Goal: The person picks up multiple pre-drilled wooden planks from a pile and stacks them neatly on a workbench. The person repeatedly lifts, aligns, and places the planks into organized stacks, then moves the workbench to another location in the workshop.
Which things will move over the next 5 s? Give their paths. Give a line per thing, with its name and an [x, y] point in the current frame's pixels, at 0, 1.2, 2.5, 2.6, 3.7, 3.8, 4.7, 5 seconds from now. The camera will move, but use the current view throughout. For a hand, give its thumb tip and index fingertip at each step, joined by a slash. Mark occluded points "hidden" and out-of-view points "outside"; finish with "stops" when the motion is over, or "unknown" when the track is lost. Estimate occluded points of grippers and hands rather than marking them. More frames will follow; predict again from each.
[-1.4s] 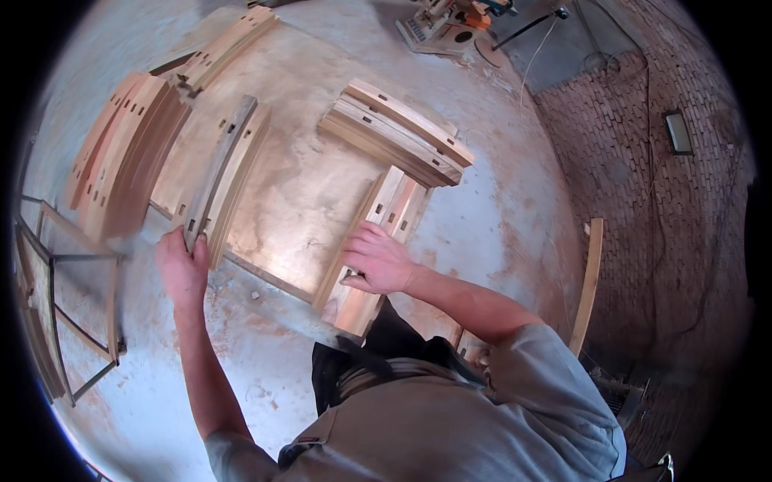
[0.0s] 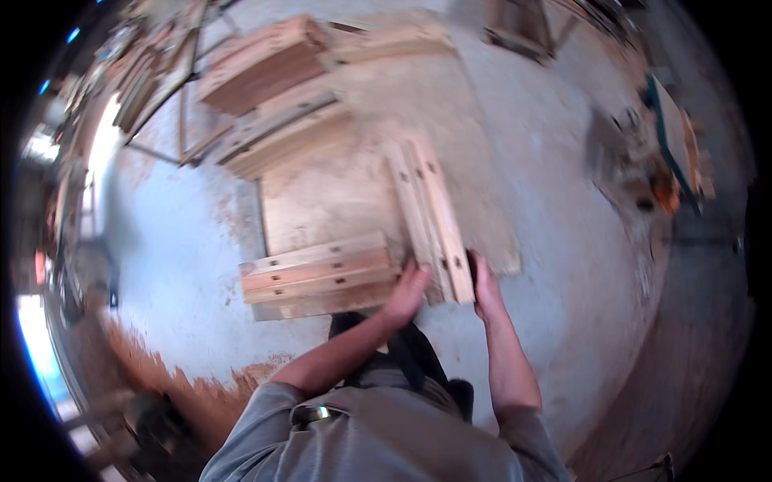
bundle of pale slotted planks: [428, 217] [440, 223] [431, 245] [438, 244] [439, 242] [440, 247] [441, 264] [440, 265]
light tan slotted plank: [445, 217] [453, 223] [446, 244] [451, 244] [447, 243] [446, 246] [452, 264] [452, 265]
left hand: [427, 267]/[422, 254] [443, 281]/[424, 259] [430, 294]/[423, 274] [430, 294]/[424, 275] [429, 273]/[431, 267] [424, 272]/[431, 271] [424, 292]/[432, 287] [413, 295]/[424, 291]
right hand: [481, 252]/[464, 251] [479, 255]/[454, 263] [471, 269]/[452, 271] [479, 270]/[463, 267] [479, 279]/[486, 265] [498, 270]/[492, 263] [476, 292]/[462, 283] [473, 286]/[461, 276]

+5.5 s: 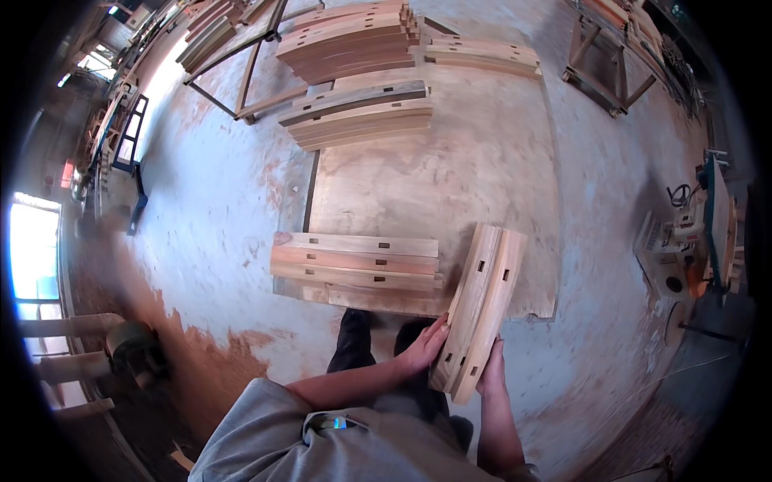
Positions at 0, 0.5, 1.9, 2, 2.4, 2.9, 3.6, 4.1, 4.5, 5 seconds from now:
bundle of pale slotted planks: [479, 311] [481, 319] [211, 200] [203, 187] [192, 135] [216, 59] [243, 29] [248, 26] [249, 20] [248, 15]
light tan slotted plank: [492, 316] [488, 327] [139, 188] [138, 174] [140, 118] [192, 34] [223, 4] [233, 2] stops
left hand: [446, 328]/[448, 314] [449, 322]/[451, 312] [156, 198]/[178, 200] [155, 185]/[176, 186] [155, 133]/[169, 136] [184, 48]/[196, 51] [219, 15]/[226, 19] [227, 10]/[232, 16] [225, 7]/[230, 14] [217, 0]/[222, 4]
right hand: [501, 335]/[484, 325] [501, 342]/[480, 328] [172, 201]/[176, 201] [165, 187]/[169, 187] [158, 127]/[160, 131] [198, 41]/[202, 45] [228, 14]/[231, 18] [232, 7]/[238, 16] [229, 7]/[233, 14] [255, 57]/[255, 62]

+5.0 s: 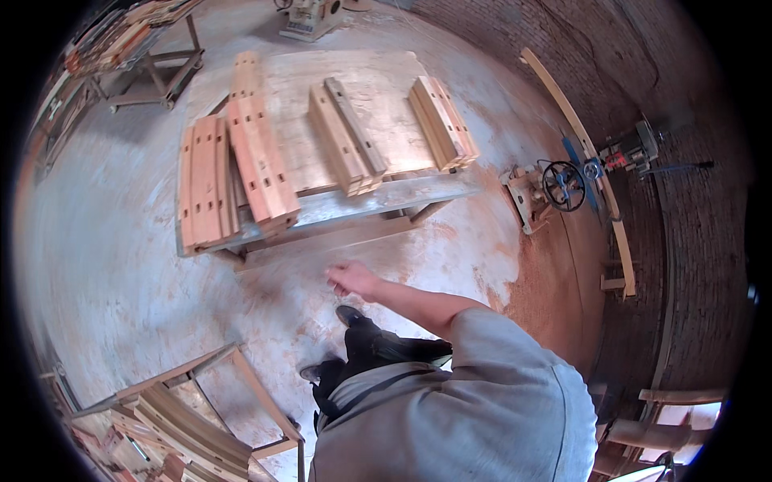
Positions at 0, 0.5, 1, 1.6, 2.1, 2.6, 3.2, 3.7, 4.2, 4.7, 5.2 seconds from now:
grey slotted plank: [355, 124] [355, 124] [355, 124] [393, 89] [229, 343] [241, 345] [241, 347] [234, 356] [268, 304] [378, 146] [397, 92]
light tan slotted plank: [184, 450] [187, 455] [191, 460] [185, 466] [198, 424] [225, 389] [231, 383] [224, 392] [187, 471] hidden hidden
left hand: [193, 473]/[195, 467] [225, 418]/[220, 413] [251, 445]/[242, 440] [213, 475]/[214, 480] [221, 440]/[215, 426] [246, 404]/[236, 390] [247, 394]/[238, 383] [246, 413]/[233, 403] [205, 474]/[202, 475] [189, 460]/[180, 465] [237, 351]/[225, 348]
right hand: [324, 274]/[326, 281] [386, 233]/[381, 240] [398, 156]/[415, 143] [388, 164]/[377, 161] [271, 411]/[265, 403] [276, 403]/[269, 393] [273, 396]/[271, 391] [264, 400]/[267, 399] [300, 366]/[299, 355] [378, 197]/[380, 196] [407, 121]/[412, 120]

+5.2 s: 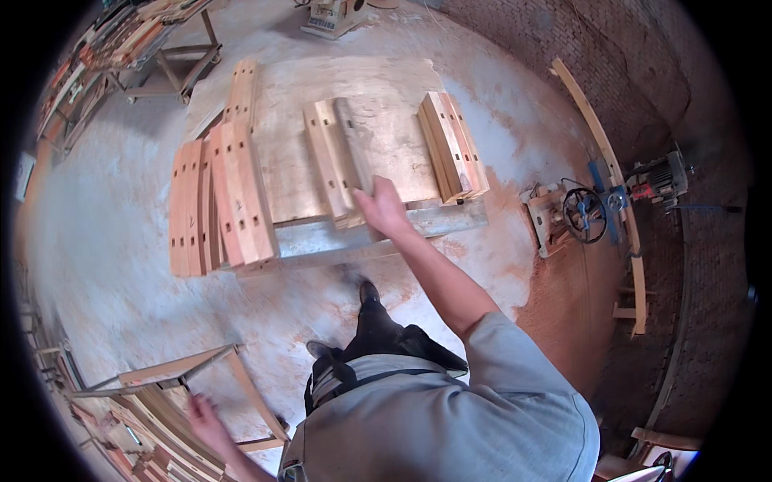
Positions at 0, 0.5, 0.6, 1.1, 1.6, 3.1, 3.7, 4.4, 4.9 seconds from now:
grey slotted plank: [355, 149] [360, 138] [352, 132] [352, 129] [416, 124] [429, 142] stops
stack of yellowish slotted planks: [334, 161] [334, 161] [334, 161] [334, 153] [395, 143] [415, 149] stops
short wooden piece: [210, 124] [210, 124] [210, 124] [210, 124] [210, 124] [210, 124] [210, 124] [201, 117] [190, 107]
left hand: [198, 398]/[191, 392] [343, 180]/[330, 179] [334, 156]/[332, 163] [347, 146]/[351, 149] [413, 129]/[413, 134] [375, 269]/[373, 269] [172, 297]/[179, 298] [181, 133]/[175, 129] [174, 116]/[177, 122]
right hand: [358, 193]/[368, 185] [375, 145]/[386, 144] [379, 141]/[381, 151] [374, 134]/[374, 146] [435, 128]/[431, 139] [491, 176]/[484, 178] [349, 197]/[352, 190] [299, 191]/[308, 181] [300, 184]/[310, 174]

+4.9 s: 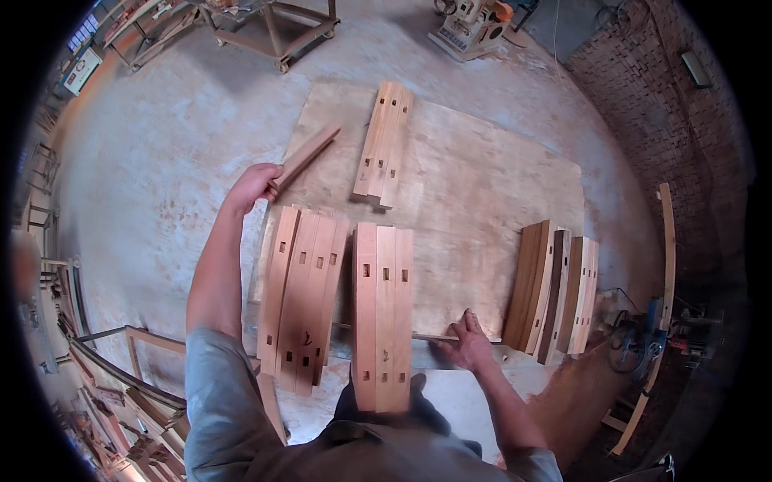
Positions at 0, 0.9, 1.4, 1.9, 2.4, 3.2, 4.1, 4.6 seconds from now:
short wooden piece: [306, 157] [479, 404] [423, 469] [236, 452] [222, 442] [246, 440] stops
plywood-topped wheeled workbench: [434, 223] [434, 223] [434, 223] [434, 223] [434, 223] [434, 223] [452, 245] [418, 231]
left hand: [280, 168]/[282, 173] outside/[496, 463] outside outside [246, 478]/[237, 475] [472, 405]/[470, 401] [503, 370]/[492, 374] [459, 356]/[453, 357]
right hand: [442, 345]/[452, 330] [514, 431]/[510, 416] [524, 447]/[520, 442] [476, 468]/[476, 462] [479, 468]/[478, 464] [601, 341]/[594, 343] [601, 284]/[589, 284] [573, 282]/[560, 281]

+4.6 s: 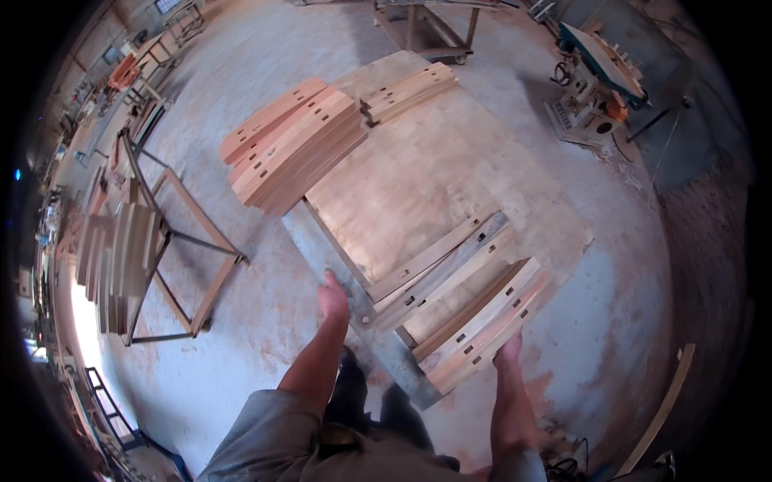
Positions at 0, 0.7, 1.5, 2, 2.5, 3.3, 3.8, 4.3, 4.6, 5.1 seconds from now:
plywood-topped wheeled workbench: [410, 205] [426, 200] [445, 198] [434, 190] [395, 150] [327, 93] [301, 65] [277, 44] [270, 31] [261, 18]
left hand: [331, 272]/[332, 285] [320, 278]/[321, 286] [414, 365]/[417, 356] [426, 343]/[423, 334] [365, 280]/[363, 299] [277, 160]/[277, 176] [238, 95]/[241, 114] [223, 60]/[225, 74] [216, 46]/[218, 58] [213, 27]/[214, 36]
right hand: [522, 319]/[509, 314] [492, 338]/[490, 329] [593, 254]/[577, 264] [580, 231]/[573, 243] [541, 170]/[531, 181] [433, 66]/[432, 83] [369, 29]/[374, 43] [328, 5]/[332, 16] outside/[313, 8] outside

